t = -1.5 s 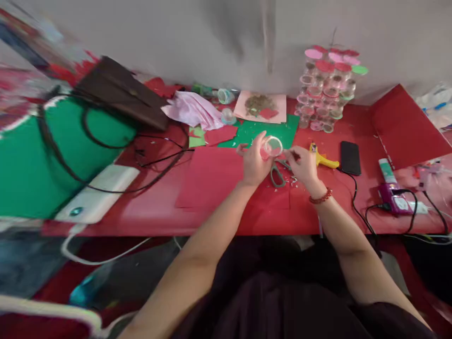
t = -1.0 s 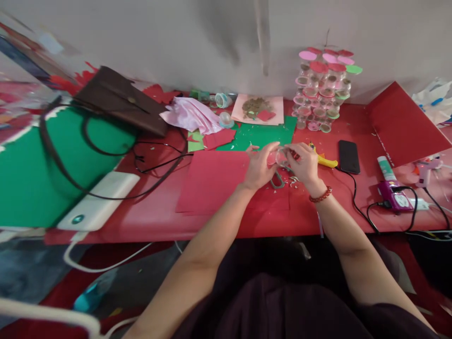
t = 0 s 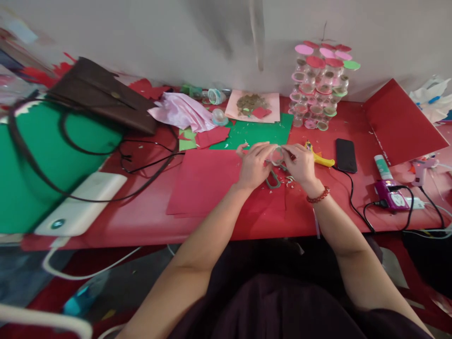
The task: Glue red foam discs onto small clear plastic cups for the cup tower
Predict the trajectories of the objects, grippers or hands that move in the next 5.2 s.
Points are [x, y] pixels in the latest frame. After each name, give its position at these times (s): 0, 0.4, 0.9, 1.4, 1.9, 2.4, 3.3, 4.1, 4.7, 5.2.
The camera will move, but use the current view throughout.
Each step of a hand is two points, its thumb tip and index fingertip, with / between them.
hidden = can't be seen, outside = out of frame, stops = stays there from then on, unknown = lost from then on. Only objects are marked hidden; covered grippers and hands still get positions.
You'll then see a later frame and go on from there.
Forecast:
joined clear plastic cups with red disc: [275, 155] [276, 156] [274, 155] [267, 149] [272, 150] [279, 147] stops
left hand: [271, 158]/[277, 148] [274, 161]/[278, 149] [268, 158]/[278, 147] [270, 153]/[267, 140] [267, 153]/[272, 137] [270, 148]/[270, 150] [265, 146]/[266, 148] [264, 150]/[261, 153] [263, 146]/[264, 147] unknown
right hand: [283, 150]/[277, 149] [281, 151]/[278, 150] [283, 149]/[279, 149] [279, 151]/[276, 151] [278, 150]/[274, 142] [275, 156]/[274, 139] [275, 159]/[270, 140] [272, 164]/[263, 148] [273, 160]/[268, 141] [273, 163]/[261, 147]

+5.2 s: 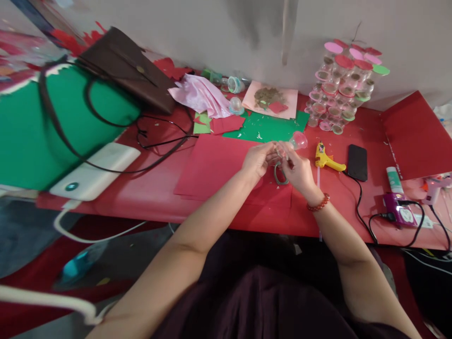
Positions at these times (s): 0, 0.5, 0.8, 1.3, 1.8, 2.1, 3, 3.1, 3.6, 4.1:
right hand: [284, 160]/[276, 142] [287, 157]/[283, 138] [284, 159]/[280, 139] [286, 157]/[282, 138] [286, 158]/[282, 141] [285, 157]/[282, 139] [286, 155]/[282, 137] [286, 155]/[282, 137] [282, 158]/[277, 140] [289, 150]/[289, 133]

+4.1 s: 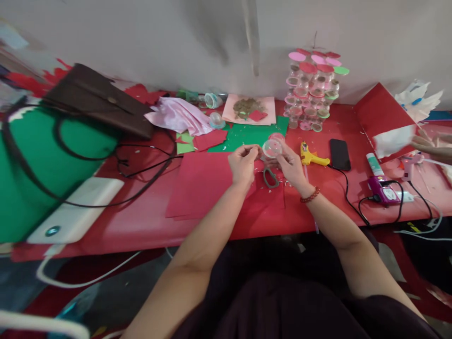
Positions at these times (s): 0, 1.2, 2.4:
joined clear plastic cups with red disc: [273, 147] [264, 154] [264, 154]
white tissue: [393, 141] hidden [274, 230]
left hand: [256, 147]/[256, 147] [301, 233]/[300, 241] [266, 207]/[261, 205]

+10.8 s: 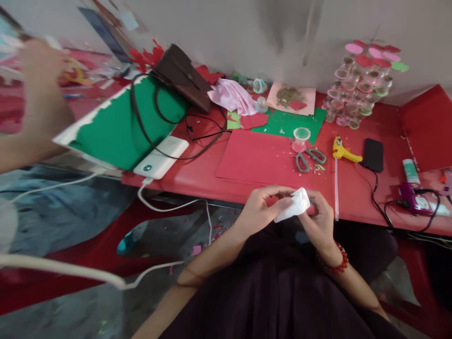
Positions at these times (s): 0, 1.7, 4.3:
white tissue: [294, 204] [178, 68] hidden
left hand: [294, 200]/[296, 196] [182, 75]/[170, 62] unknown
right hand: [293, 203]/[296, 197] [352, 192]/[359, 192] [348, 189]/[348, 189]

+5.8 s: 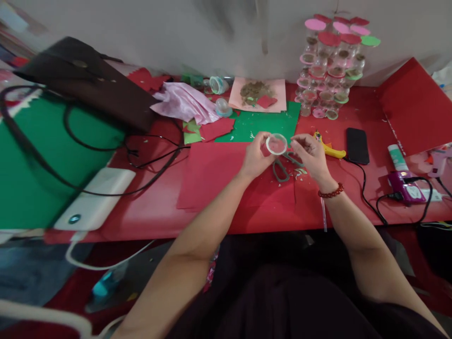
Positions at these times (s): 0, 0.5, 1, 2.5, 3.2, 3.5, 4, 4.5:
joined clear plastic cups with red disc: [274, 145] [279, 152] [282, 154] [279, 157] [280, 155] [276, 149] [282, 149] [278, 150]
left hand: [283, 153]/[275, 138] [286, 159]/[285, 144] [286, 159]/[284, 147] [282, 158]/[286, 148] [283, 158]/[285, 147] [283, 153]/[279, 142] [288, 160]/[286, 138] [281, 151]/[278, 139]
right hand: [291, 140]/[290, 141] [287, 147]/[285, 145] [289, 147]/[285, 146] [290, 151]/[285, 152] [292, 146]/[288, 151] [287, 142]/[289, 150] [292, 145]/[287, 144] [289, 144]/[291, 151]

